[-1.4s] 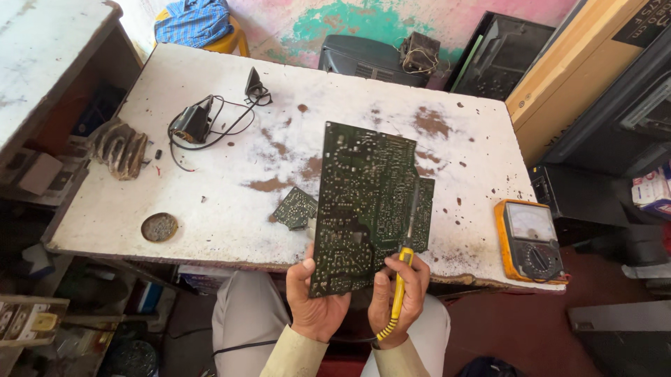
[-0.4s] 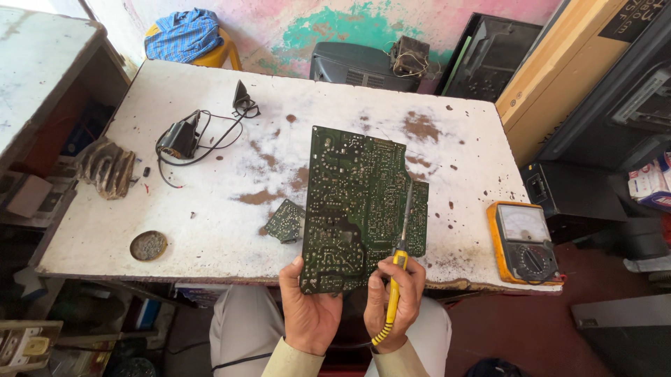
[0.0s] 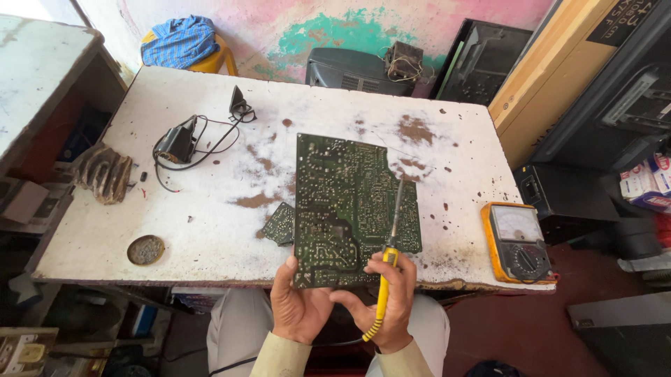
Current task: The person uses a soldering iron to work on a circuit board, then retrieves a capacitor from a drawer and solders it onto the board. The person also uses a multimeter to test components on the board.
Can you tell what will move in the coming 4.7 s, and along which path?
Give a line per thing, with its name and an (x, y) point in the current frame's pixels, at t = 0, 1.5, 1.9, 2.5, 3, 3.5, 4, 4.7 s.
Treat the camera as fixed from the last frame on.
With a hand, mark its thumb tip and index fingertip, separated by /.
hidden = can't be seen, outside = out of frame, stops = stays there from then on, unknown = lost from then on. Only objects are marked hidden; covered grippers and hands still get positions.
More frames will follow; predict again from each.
yellow soldering iron: (389, 262) (389, 262) (403, 262) (389, 288) (386, 290) (383, 292) (438, 315) (481, 329)
right hand: (333, 294)/(373, 261) (345, 285)/(374, 264) (408, 283)/(400, 258) (404, 292)/(394, 283) (405, 291)/(391, 284) (400, 292)/(388, 284) (456, 317)/(442, 306) (499, 333)/(486, 325)

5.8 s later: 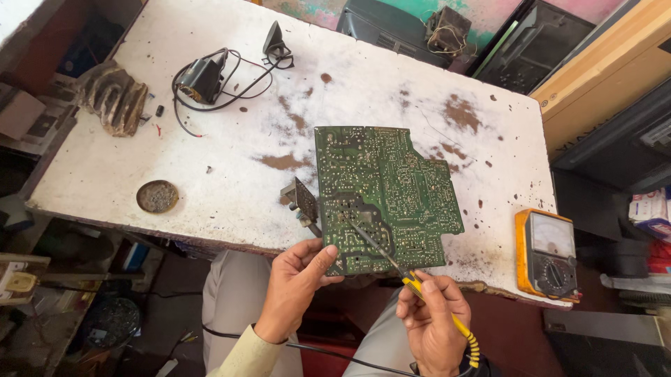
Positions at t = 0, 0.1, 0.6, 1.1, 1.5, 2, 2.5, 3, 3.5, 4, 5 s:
large green circuit board: (382, 199) (382, 200) (380, 198) (380, 198) (380, 199) (373, 202) (368, 202) (386, 194) stops
yellow soldering iron: (414, 283) (412, 281) (408, 286) (405, 293) (398, 298) (461, 321) (491, 332) (396, 278) (220, 224) (373, 276) outside
left hand: (329, 249)/(339, 242) (328, 249)/(339, 242) (332, 252)/(340, 242) (332, 256)/(336, 246) (334, 257)/(338, 248) (326, 263)/(328, 254) (318, 263)/(321, 254) (312, 269)/(310, 258) (275, 287)/(278, 281) (274, 289)/(271, 265) (300, 343)/(311, 333)
right hand: (431, 285)/(419, 277) (429, 283)/(418, 277) (424, 286)/(413, 280) (423, 294)/(412, 288) (415, 298)/(405, 296) (482, 329)/(466, 322) (510, 340)/(494, 330) (411, 286)/(401, 270) (195, 225)/(201, 219) (391, 285)/(375, 272) outside

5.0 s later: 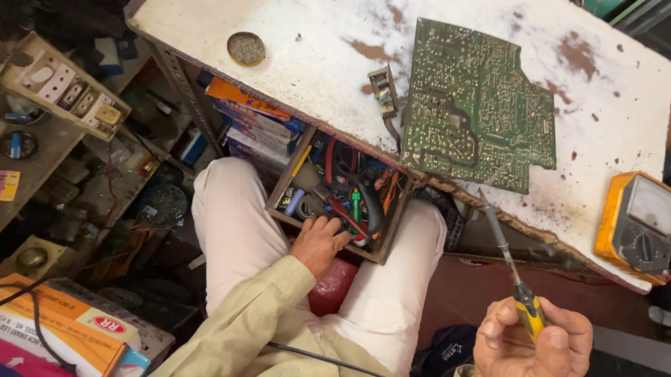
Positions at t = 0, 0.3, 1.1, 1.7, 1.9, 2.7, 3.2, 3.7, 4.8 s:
yellow soldering iron: (528, 308) (494, 307) (152, 48) (174, 10) (180, 1) (165, 17) stops
small solder wire spool: hidden hidden hidden (321, 189) (321, 189) (321, 189) (321, 189) (324, 191) (330, 210)
left hand: (337, 243)/(349, 237) (331, 247)/(341, 239) (161, 90)/(161, 75) unknown
right hand: (559, 331)/(540, 320) (524, 327)/(507, 307) (286, 190)/(301, 163) (373, 164)/(393, 157) (355, 172)/(364, 163) (339, 179)/(343, 178) (352, 176)/(352, 180) (344, 184)/(342, 170) (347, 185)/(348, 182)

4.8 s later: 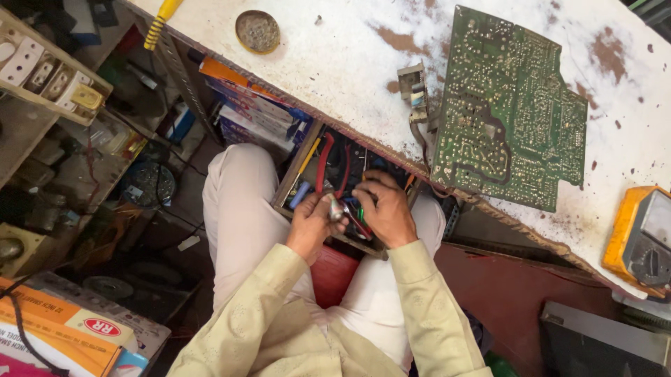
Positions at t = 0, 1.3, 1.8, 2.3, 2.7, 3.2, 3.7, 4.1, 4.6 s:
wooden tool drawer: (344, 186) (344, 186) (344, 186) (343, 186) (353, 173) hidden hidden hidden hidden
small solder wire spool: (334, 208) (274, 237) (332, 270) (340, 252) (359, 222) (353, 188) (346, 215) (362, 224) (370, 236)
blue-handled wire cutters: hidden hidden hidden (372, 204) (413, 249) (392, 282) (400, 276) (398, 273) (404, 267)
left hand: (331, 192)/(340, 191) (291, 241)/(284, 230) (339, 250)/(339, 255) (348, 227)/(344, 228) (362, 196)/(359, 198) (356, 175)/(362, 165) (351, 222)/(359, 199) (373, 229)/(382, 208) (387, 241)/(393, 222)
right hand: (359, 190)/(360, 186) (358, 193)/(363, 181) (341, 209)/(340, 207) (369, 202)/(372, 199) (438, 251)/(442, 249) (417, 302)/(407, 275) (430, 272)/(376, 254) (386, 265)/(381, 258) (395, 256)/(393, 254)

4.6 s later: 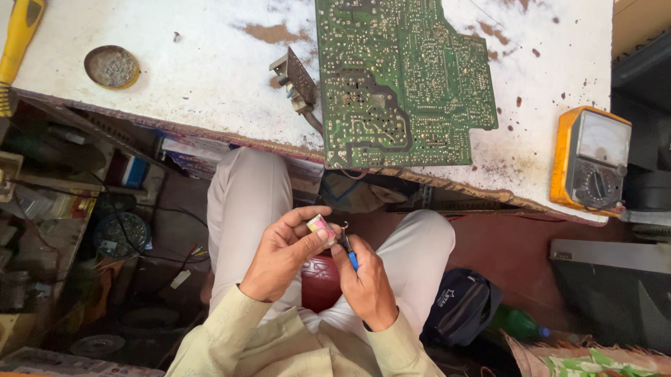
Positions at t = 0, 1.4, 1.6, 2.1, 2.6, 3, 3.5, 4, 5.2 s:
yellow soldering iron: (21, 29) (21, 29) (21, 29) (21, 29) (21, 29) (21, 29) (21, 29) (21, 29) (138, 25)
small solder wire spool: (321, 229) (294, 227) (278, 227) (246, 218) (243, 210) (245, 211) (236, 217) (174, 227) (45, 207)
blue-handled wire cutters: (350, 252) (340, 233) (326, 232) (296, 231) (294, 223) (304, 218) (306, 180) hidden hidden
left hand: (321, 232)/(327, 211) (299, 240)/(303, 207) (283, 243)/(285, 213) (255, 230)/(249, 211) (248, 226)/(237, 195) (254, 225)/(249, 196) (251, 220)/(242, 204) (188, 217)/(192, 214) (63, 198)/(66, 190)
right hand: (336, 245)/(338, 243) (316, 231)/(318, 233) (304, 229)/(308, 231) (269, 216)/(273, 210) (269, 211)/(271, 205) (275, 211)/(278, 209) (297, 178)/(306, 163) (286, 119)/(293, 108) (133, 31)/(137, 31)

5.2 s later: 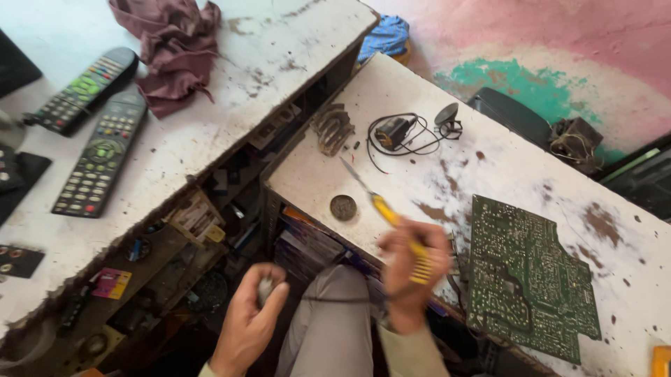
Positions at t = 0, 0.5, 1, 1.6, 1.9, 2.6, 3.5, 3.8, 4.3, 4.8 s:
yellow soldering iron: (386, 210) (439, 246) (410, 256) (394, 248) (393, 246) (568, 336) outside outside (591, 376) (562, 374)
small solder wire spool: (266, 289) (337, 199) (340, 196) (339, 197) (338, 196) (408, 246) (458, 253) (466, 259) (492, 280) (484, 283)
left hand: (280, 287)/(281, 281) (343, 203)/(343, 190) (351, 198)/(345, 188) (350, 200)/(344, 189) (350, 200)/(342, 189) (414, 251)/(414, 233) (470, 259)/(463, 248) (477, 264)/(473, 252) (503, 279)/(495, 270) (497, 282)/(484, 273)
right hand: (401, 225)/(399, 223) (476, 264)/(456, 250) (426, 269)/(425, 264) (406, 257)/(405, 254) (405, 254)/(404, 251) (626, 363)/(584, 326) outside outside outside outside

